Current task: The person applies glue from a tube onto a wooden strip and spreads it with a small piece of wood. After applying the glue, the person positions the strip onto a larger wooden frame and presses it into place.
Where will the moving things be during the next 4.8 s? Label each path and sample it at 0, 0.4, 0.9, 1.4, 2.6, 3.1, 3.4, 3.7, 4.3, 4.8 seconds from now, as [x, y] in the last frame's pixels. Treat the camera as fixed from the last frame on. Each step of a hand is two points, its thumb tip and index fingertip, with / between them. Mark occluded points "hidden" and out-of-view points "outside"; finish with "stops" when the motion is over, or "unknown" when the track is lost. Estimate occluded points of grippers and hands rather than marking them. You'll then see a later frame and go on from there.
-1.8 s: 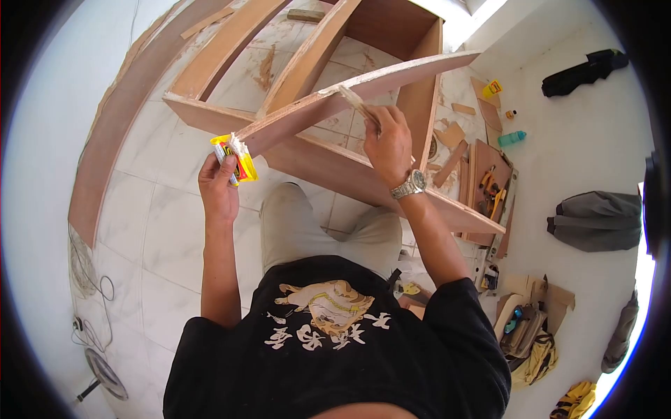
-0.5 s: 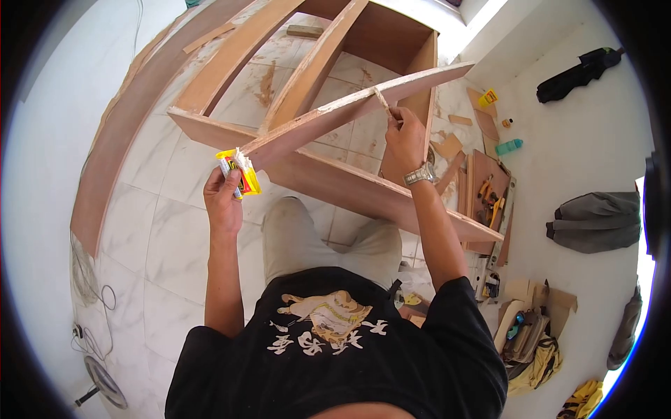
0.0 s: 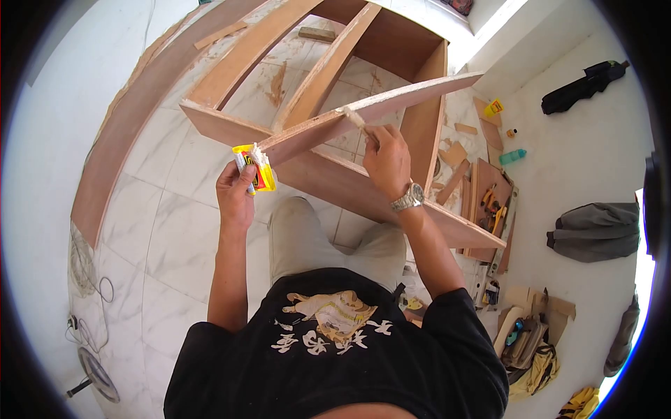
yellow glue packet: [255, 169] [255, 168] [256, 169] [243, 172] [275, 192] [279, 191] [283, 193] [278, 193] [260, 172] [259, 173]
small wooden spreading stick: [363, 126] [352, 138] [337, 134] [330, 191] [317, 226] [321, 224] [324, 224] [325, 228] [332, 133] [334, 140]
left hand: [249, 166]/[251, 158] [248, 167]/[249, 158] [252, 165]/[252, 155] [241, 175]/[237, 160] [279, 194]/[267, 175] [281, 189]/[278, 184] [286, 189]/[282, 184] [285, 188]/[281, 185] [256, 172]/[257, 164] [256, 169]/[257, 163]
right hand: [372, 139]/[369, 129] [360, 150]/[357, 142] [348, 142]/[346, 135] [333, 188]/[328, 181] [321, 215]/[310, 212] [323, 213]/[313, 211] [324, 213]/[316, 211] [327, 213]/[317, 212] [339, 147]/[340, 137] [345, 152]/[342, 141]

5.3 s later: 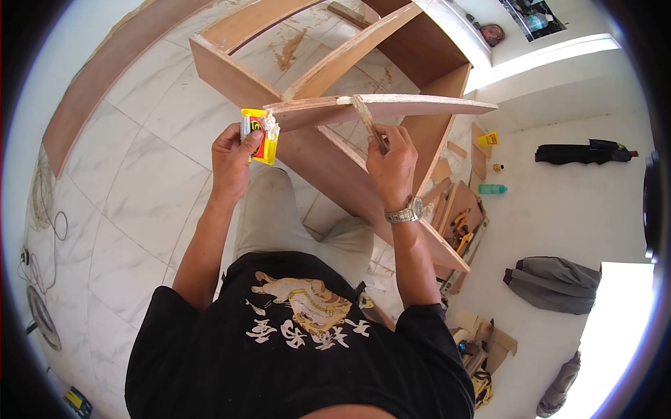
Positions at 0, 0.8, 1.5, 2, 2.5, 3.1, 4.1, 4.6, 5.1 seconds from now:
small wooden spreading stick: [370, 124] [374, 108] [348, 113] [363, 108] [389, 98] [381, 116] [345, 115] [351, 112] [346, 124]
right hand: [378, 138]/[380, 128] [388, 117]/[384, 111] [364, 124]/[358, 118] [379, 119]/[375, 111] [397, 110]/[399, 99] [386, 131]/[389, 116] [346, 132]/[350, 121] [361, 130]/[362, 113] [360, 141]/[355, 127]

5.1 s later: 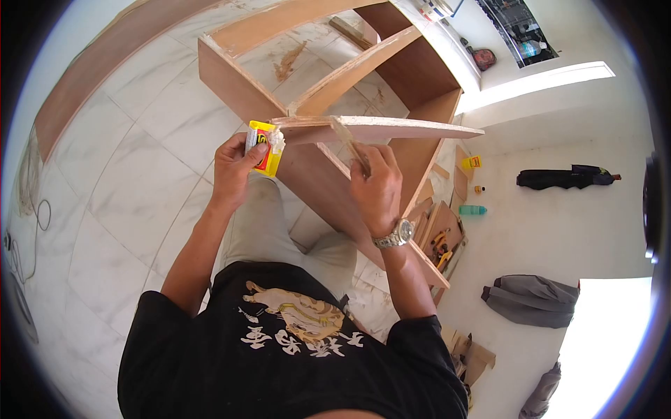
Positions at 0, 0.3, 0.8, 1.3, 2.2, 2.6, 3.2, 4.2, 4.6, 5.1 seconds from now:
yellow glue packet: [264, 148] [264, 148] [259, 148] [258, 159] [286, 168] [254, 164] [261, 146] [262, 146] [252, 152] [264, 167]
small wooden spreading stick: [351, 146] [386, 131] [324, 141] [308, 217] [320, 213] [344, 190] [343, 155] [368, 122] [297, 203] [304, 220]
left hand: [263, 146]/[264, 140] [263, 145]/[264, 140] [257, 149]/[255, 137] [261, 162]/[255, 154] [291, 163]/[289, 148] [257, 159]/[258, 145] [256, 142]/[262, 130] [257, 142]/[260, 133] [252, 147]/[246, 130] [261, 158]/[261, 148]
right hand: [363, 163]/[360, 149] [398, 147]/[395, 136] [337, 158]/[336, 144] [316, 206]/[300, 196] [328, 206]/[315, 196] [351, 184]/[339, 174] [346, 170]/[349, 157] [374, 137]/[371, 126] [300, 202]/[295, 188] [307, 219]/[302, 206]

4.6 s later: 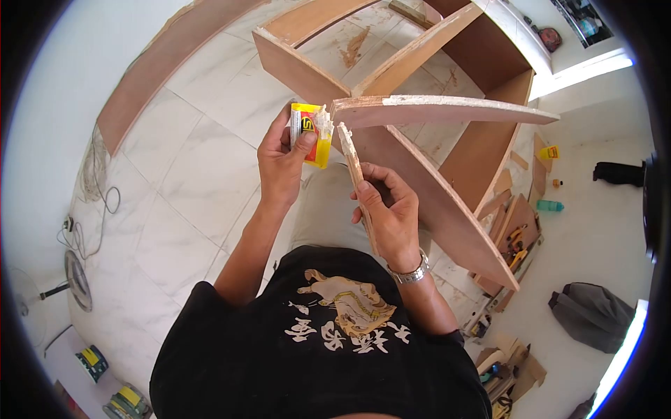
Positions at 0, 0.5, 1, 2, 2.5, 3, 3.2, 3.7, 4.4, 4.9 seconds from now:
yellow glue packet: [311, 134] [322, 149] [334, 151] [347, 162] [318, 143] [325, 134] stops
small wooden spreading stick: [359, 185] [366, 204] [364, 217] [372, 217] [392, 178] [385, 125] [397, 133] [423, 128] [378, 131] [400, 126]
left hand: [311, 129]/[305, 113] [318, 140]/[319, 130] [334, 150]/[330, 140] [337, 151]/[344, 146] [315, 130]/[319, 122] [315, 123]/[324, 112] stops
right hand: [360, 184]/[357, 170] [369, 203]/[364, 189] [368, 205]/[358, 195] [383, 208]/[377, 200] [403, 171]/[394, 161] [389, 142]/[392, 128] [400, 151]/[404, 136] [426, 145]/[429, 131] [386, 150]/[385, 136] [409, 144]/[405, 129]

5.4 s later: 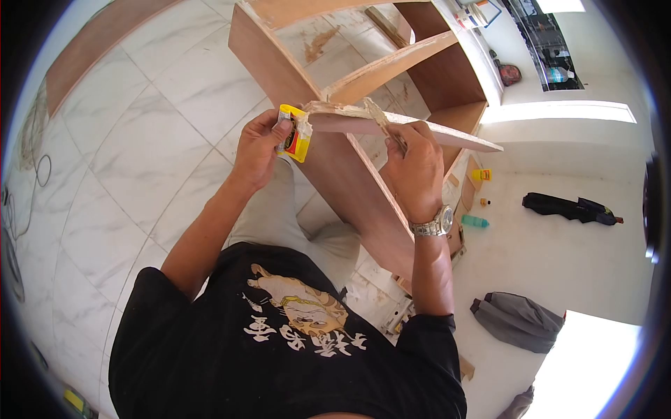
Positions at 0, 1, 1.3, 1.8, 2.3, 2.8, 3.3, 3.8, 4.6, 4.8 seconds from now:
small wooden spreading stick: [386, 126] [390, 133] [381, 136] [392, 138] [406, 133] [362, 126] [369, 118] [388, 141] [351, 159] [342, 168]
right hand: [395, 140]/[390, 132] [394, 151]/[396, 134] [391, 153]/[391, 136] [400, 154]/[399, 142] [411, 149]/[412, 137] [378, 141]/[375, 129] [378, 131]/[374, 124] [390, 154]/[392, 147] [358, 179]/[359, 163] [348, 182]/[348, 169]

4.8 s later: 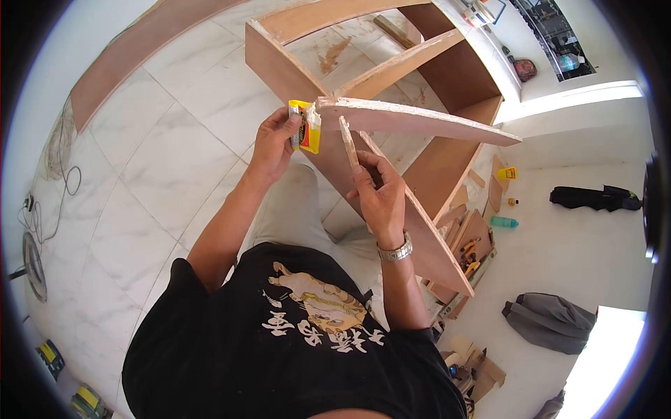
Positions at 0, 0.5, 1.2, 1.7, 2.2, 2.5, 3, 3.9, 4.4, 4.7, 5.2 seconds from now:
yellow glue packet: [304, 126] [302, 122] [307, 140] [311, 142] [290, 133] [303, 127] stops
small wooden spreading stick: [351, 155] [354, 156] [337, 190] [342, 191] [345, 123] [345, 128] [360, 127] [353, 120] [368, 110] [358, 112] [342, 129]
left hand: [296, 115]/[303, 109] [304, 122]/[300, 103] [313, 142]/[310, 120] [318, 141]/[315, 122] [290, 129]/[290, 112] [301, 124]/[303, 107] stops
right hand: [358, 168]/[358, 157] [363, 169]/[358, 160] [344, 179]/[332, 170] [350, 176]/[336, 170] [349, 139]/[355, 124] [352, 145]/[355, 129] [368, 142]/[367, 124] [364, 135]/[361, 121] [379, 122]/[373, 110] [370, 127]/[367, 114] [353, 147]/[352, 129]

